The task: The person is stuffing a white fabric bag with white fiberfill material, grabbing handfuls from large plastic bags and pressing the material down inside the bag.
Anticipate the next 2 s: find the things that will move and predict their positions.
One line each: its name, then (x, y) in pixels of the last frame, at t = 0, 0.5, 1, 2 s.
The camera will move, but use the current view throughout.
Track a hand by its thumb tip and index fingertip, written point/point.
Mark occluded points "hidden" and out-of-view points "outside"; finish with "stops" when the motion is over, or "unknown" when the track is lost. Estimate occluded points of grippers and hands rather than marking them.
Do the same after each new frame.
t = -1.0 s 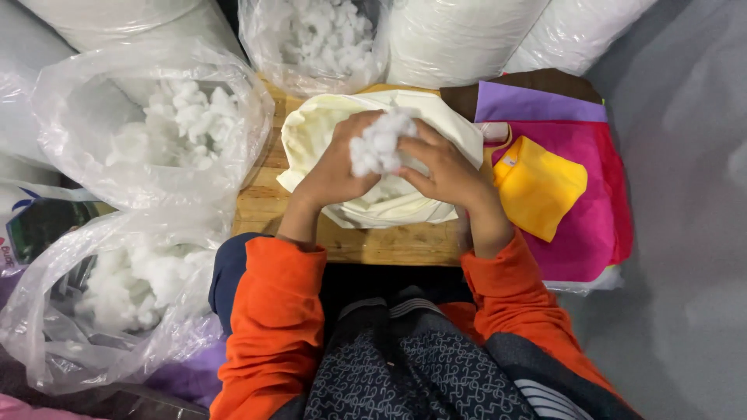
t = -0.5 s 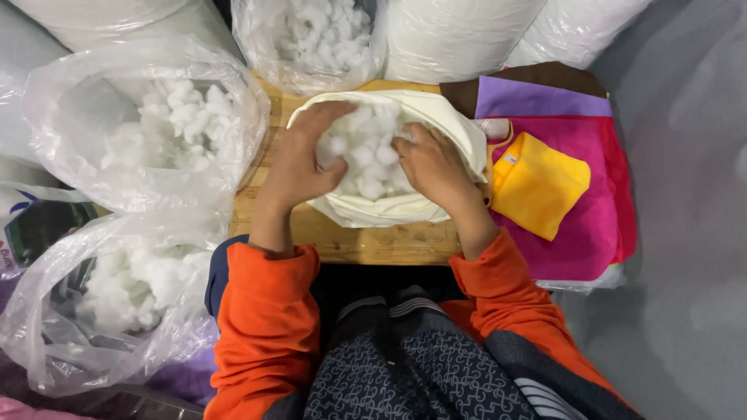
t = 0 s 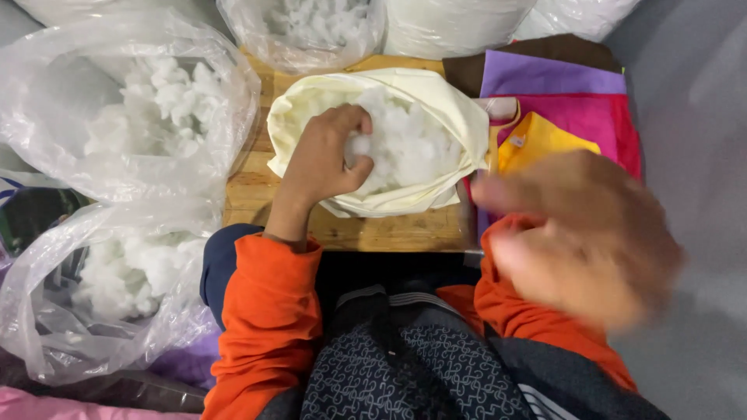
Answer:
handful of white fiberfill: (394, 142) (416, 145) (374, 138) (374, 138)
left hand: (362, 160)/(368, 137) (392, 151)/(408, 112) (334, 156)/(361, 126) (281, 98)/(266, 89)

